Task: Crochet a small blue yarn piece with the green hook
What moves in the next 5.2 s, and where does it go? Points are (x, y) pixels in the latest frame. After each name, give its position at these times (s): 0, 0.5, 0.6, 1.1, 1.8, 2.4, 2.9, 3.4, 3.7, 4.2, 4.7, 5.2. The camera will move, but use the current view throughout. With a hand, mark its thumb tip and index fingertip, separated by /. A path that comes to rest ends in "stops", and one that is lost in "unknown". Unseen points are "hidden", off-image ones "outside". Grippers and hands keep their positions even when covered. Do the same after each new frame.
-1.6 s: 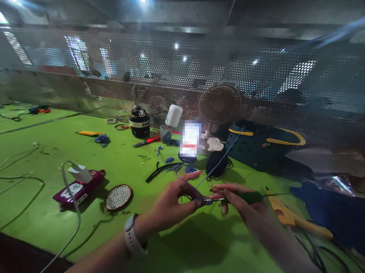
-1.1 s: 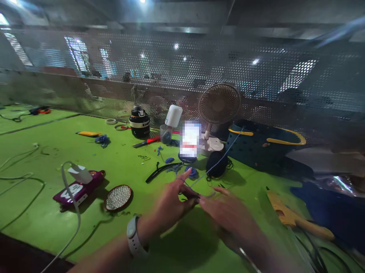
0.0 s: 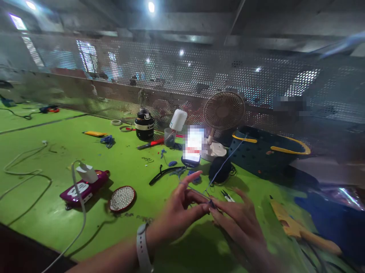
green-handled crochet hook: (228, 218) (249, 225) (252, 220) (242, 201) (244, 222) (235, 223) (232, 226) (247, 217) (251, 215) (232, 202) (230, 198) (218, 199)
small blue crochet piece: (210, 204) (206, 209) (206, 210) (207, 208) (207, 200) (209, 204) (209, 206) (203, 201) (203, 202) (210, 200) (206, 190) (199, 191)
left hand: (211, 210)/(201, 175) (201, 214)/(205, 181) (201, 212)/(207, 183) (206, 212)/(209, 186) (210, 203)/(207, 190) (210, 208)/(206, 182) (210, 211)/(210, 187) (204, 205)/(207, 186) (206, 205)/(207, 189) (214, 206)/(211, 190) (211, 194)/(210, 181) (204, 194)/(200, 181)
right hand: (218, 216)/(209, 211) (226, 219)/(218, 215) (227, 212)/(222, 211) (228, 196)/(223, 194) (218, 209)/(213, 205) (216, 211)/(208, 205) (220, 217)/(211, 209) (224, 210)/(222, 212) (227, 209)/(227, 209) (217, 197)/(214, 195) (212, 191)/(209, 189) (204, 191)/(202, 188)

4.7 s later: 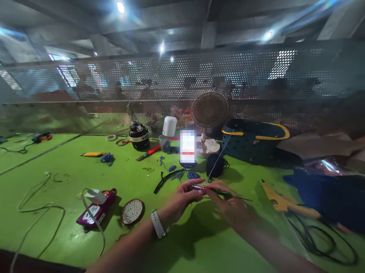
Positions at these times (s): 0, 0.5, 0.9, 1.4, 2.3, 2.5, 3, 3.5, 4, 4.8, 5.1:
green-handled crochet hook: (222, 193) (213, 196) (216, 200) (217, 195) (215, 203) (216, 203) (213, 201) (219, 199) (223, 196) (219, 194) (220, 196)
small blue crochet piece: (202, 190) (198, 192) (199, 197) (200, 191) (200, 194) (200, 194) (199, 194) (196, 192) (193, 193) (199, 193) (199, 194)
left hand: (206, 194)/(205, 181) (201, 193)/(198, 181) (202, 199)/(202, 186) (202, 193)/(200, 182) (201, 191)/(198, 182) (201, 192)/(198, 179) (201, 193)/(199, 182) (196, 193)/(198, 183) (191, 191)/(196, 183) (200, 189)/(201, 185) (200, 191)/(201, 184)
right hand: (207, 190)/(204, 189) (201, 191)/(199, 188) (203, 199)/(195, 194) (207, 191)/(198, 191) (206, 197)/(197, 194) (206, 197)/(198, 193) (206, 202)/(195, 193) (208, 197)/(202, 194) (211, 197)/(206, 193) (209, 193)/(204, 192) (206, 195)/(203, 191)

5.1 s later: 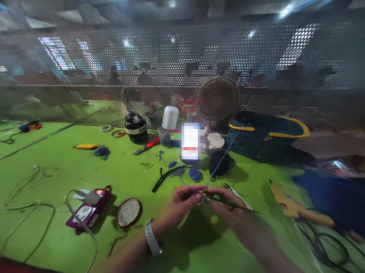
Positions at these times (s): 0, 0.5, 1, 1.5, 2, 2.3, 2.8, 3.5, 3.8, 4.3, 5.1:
green-handled crochet hook: (227, 202) (209, 219) (224, 203) (230, 205) (227, 211) (229, 213) (234, 201) (232, 206) (232, 202) (228, 204) (232, 213)
small blue crochet piece: (203, 199) (201, 219) (196, 200) (206, 201) (201, 200) (202, 201) (206, 195) stops
left hand: (206, 197)/(206, 188) (203, 214)/(207, 207) (199, 196)/(199, 190) (207, 202)/(207, 188) (205, 203)/(201, 199) (207, 203)/(202, 203) (202, 194)/(201, 179) (204, 200)/(199, 174) (204, 199)/(200, 184) (204, 201)/(200, 177) (206, 203)/(197, 171)
right hand: (212, 200)/(207, 194) (227, 176)/(219, 170) unknown

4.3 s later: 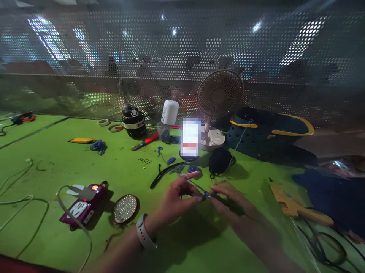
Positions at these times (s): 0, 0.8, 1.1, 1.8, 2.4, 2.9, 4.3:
green-handled crochet hook: (228, 203) (232, 212) (234, 211) (231, 210) (235, 209) (234, 209) (229, 208)
left hand: (203, 199)/(200, 174) (205, 202)/(197, 168) (204, 200)/(200, 173) (203, 198)/(200, 175) (202, 194)/(199, 173) (203, 197)/(199, 172) (204, 195)/(197, 182)
right hand: (212, 199)/(210, 187) (213, 198)/(205, 190) (216, 203)/(209, 192) (215, 202)/(209, 193) (218, 203)/(213, 195) (217, 203)/(213, 196) (212, 199)/(208, 196)

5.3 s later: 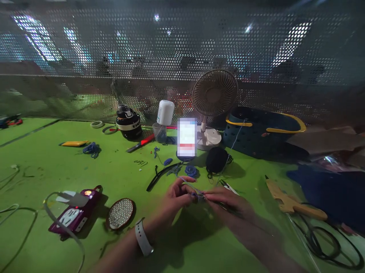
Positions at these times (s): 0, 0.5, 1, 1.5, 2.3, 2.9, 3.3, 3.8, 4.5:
small blue crochet piece: (198, 196) (198, 198) (200, 198) (201, 198) (204, 196) (203, 193) (206, 197) (203, 197) (202, 196)
left hand: (197, 199)/(194, 182) (201, 203)/(196, 184) (201, 202)/(196, 183) (201, 202)/(196, 181) (201, 202)/(197, 177) (199, 197)/(196, 171) (203, 200)/(186, 166) (203, 200)/(191, 168) (201, 197)/(195, 171)
right hand: (209, 202)/(205, 199) (210, 206)/(202, 203) (211, 205)/(205, 202) (211, 204)/(206, 201) (211, 197)/(209, 186) (210, 196)/(204, 189) (213, 202)/(205, 190) (215, 203)/(211, 193) (216, 201)/(211, 193)

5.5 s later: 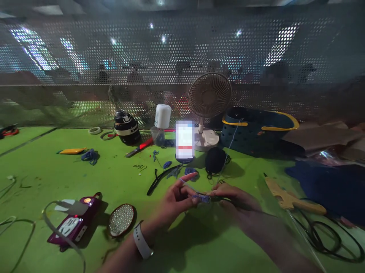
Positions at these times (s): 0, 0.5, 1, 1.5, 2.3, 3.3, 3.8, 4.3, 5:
green-handled crochet hook: (230, 200) (238, 199) (239, 199) (240, 199) (237, 203) (230, 218) (235, 197) (231, 202) (228, 213)
small blue crochet piece: (202, 198) (203, 197) (203, 198) (203, 198) (201, 198) (196, 203) (197, 201) (200, 197) (197, 203)
left hand: (201, 200)/(197, 174) (201, 199)/(196, 172) (201, 200)/(195, 172) (200, 199)/(195, 173) (195, 200)/(201, 185) (192, 205)/(188, 171) (194, 205)/(193, 170) (201, 203)/(198, 177) (197, 192)/(199, 184)
right hand: (220, 204)/(213, 195) (219, 197)/(214, 195) (219, 196)/(214, 196) (220, 193)/(214, 193) (216, 198)/(206, 198) (211, 216)/(203, 213) (219, 193)/(217, 196) (212, 201)/(207, 196) (210, 216)/(202, 209)

